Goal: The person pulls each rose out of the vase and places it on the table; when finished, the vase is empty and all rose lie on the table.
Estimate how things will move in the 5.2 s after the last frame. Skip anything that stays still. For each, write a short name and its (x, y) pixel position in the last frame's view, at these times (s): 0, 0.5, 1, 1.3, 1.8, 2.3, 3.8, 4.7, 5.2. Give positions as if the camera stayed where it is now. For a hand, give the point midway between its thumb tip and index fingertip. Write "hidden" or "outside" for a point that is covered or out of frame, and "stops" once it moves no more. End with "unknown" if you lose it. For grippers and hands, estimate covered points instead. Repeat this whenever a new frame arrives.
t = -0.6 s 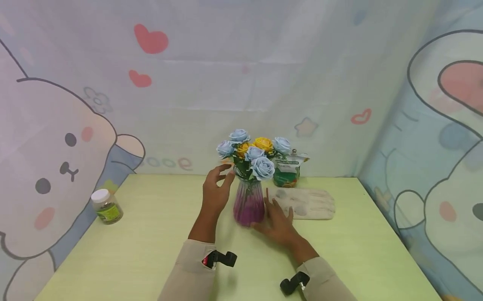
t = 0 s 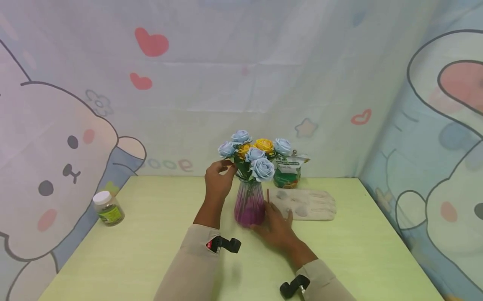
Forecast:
light blue rose: (227, 150) (225, 147) (208, 138) (204, 135) (204, 129) (189, 126) (182, 154) (221, 181) (229, 186)
left hand: (235, 164) (232, 160) (221, 147) (220, 149) (230, 158) (224, 153) (201, 174) (220, 205) (226, 204)

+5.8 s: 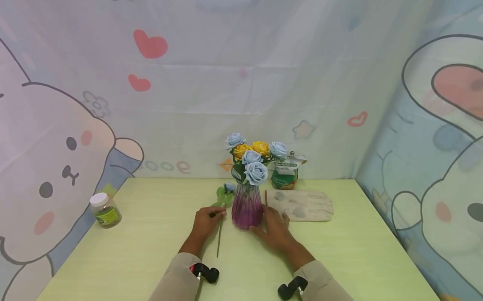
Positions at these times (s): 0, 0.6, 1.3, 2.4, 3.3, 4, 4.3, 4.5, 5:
light blue rose: (235, 140) (235, 140) (235, 140) (235, 140) (234, 141) (217, 134) (216, 127) (212, 124) (198, 127)
left hand: (226, 208) (226, 211) (222, 194) (231, 160) (228, 149) (215, 140) (218, 142) (219, 144) (221, 154)

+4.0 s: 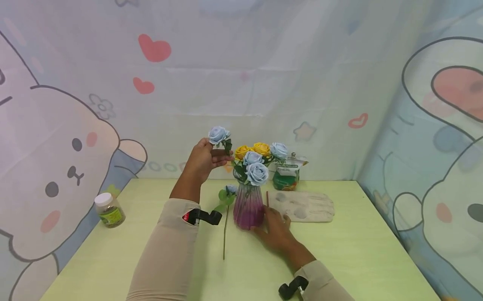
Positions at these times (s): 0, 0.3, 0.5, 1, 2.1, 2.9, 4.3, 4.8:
light blue rose: (219, 135) (218, 128) (214, 125) (200, 128) (183, 130) (154, 148) (203, 173) (210, 177)
left hand: (217, 141) (220, 144) (221, 145) (223, 155) (221, 152) (191, 154) (207, 199) (211, 209)

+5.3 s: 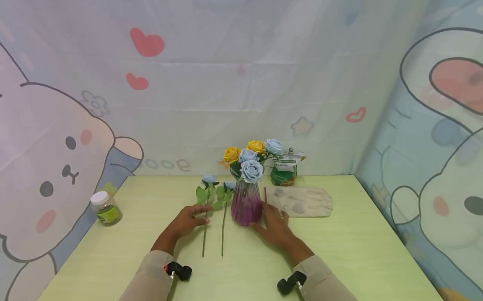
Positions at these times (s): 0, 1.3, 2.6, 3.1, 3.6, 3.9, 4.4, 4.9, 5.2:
light blue rose: (251, 171) (251, 171) (250, 168) (235, 158) (225, 148) (230, 151) (226, 152) (227, 149) (222, 150)
left hand: (212, 210) (219, 186) (242, 171) (231, 163) (222, 158) (226, 160) (228, 162) (231, 160) (226, 159)

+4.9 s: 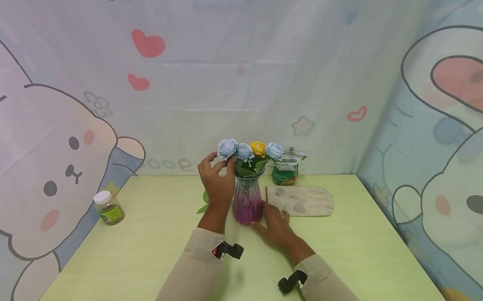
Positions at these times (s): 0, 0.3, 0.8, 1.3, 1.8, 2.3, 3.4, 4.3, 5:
light blue rose: (228, 149) (223, 150) (196, 141) (178, 146) (172, 146) (157, 157) (193, 169) (204, 185) (203, 187)
left hand: (232, 160) (227, 158) (206, 146) (206, 155) (218, 159) (204, 158) (203, 190) (204, 205) (207, 201)

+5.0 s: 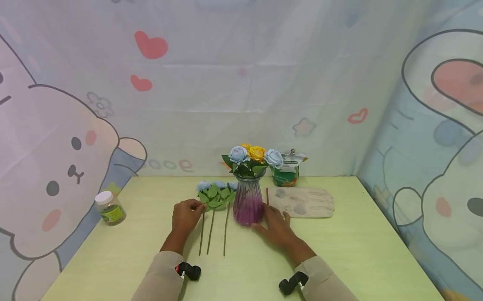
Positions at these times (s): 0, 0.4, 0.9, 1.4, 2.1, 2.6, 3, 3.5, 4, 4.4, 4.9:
light blue rose: (239, 155) (239, 155) (239, 155) (238, 148) (198, 140) (190, 138) (186, 136) (181, 136) (180, 136) (170, 142) (175, 157)
left hand: (207, 202) (217, 182) (225, 170) (228, 165) (213, 156) (209, 156) (214, 161) (209, 161) (218, 154) (210, 154) (203, 163)

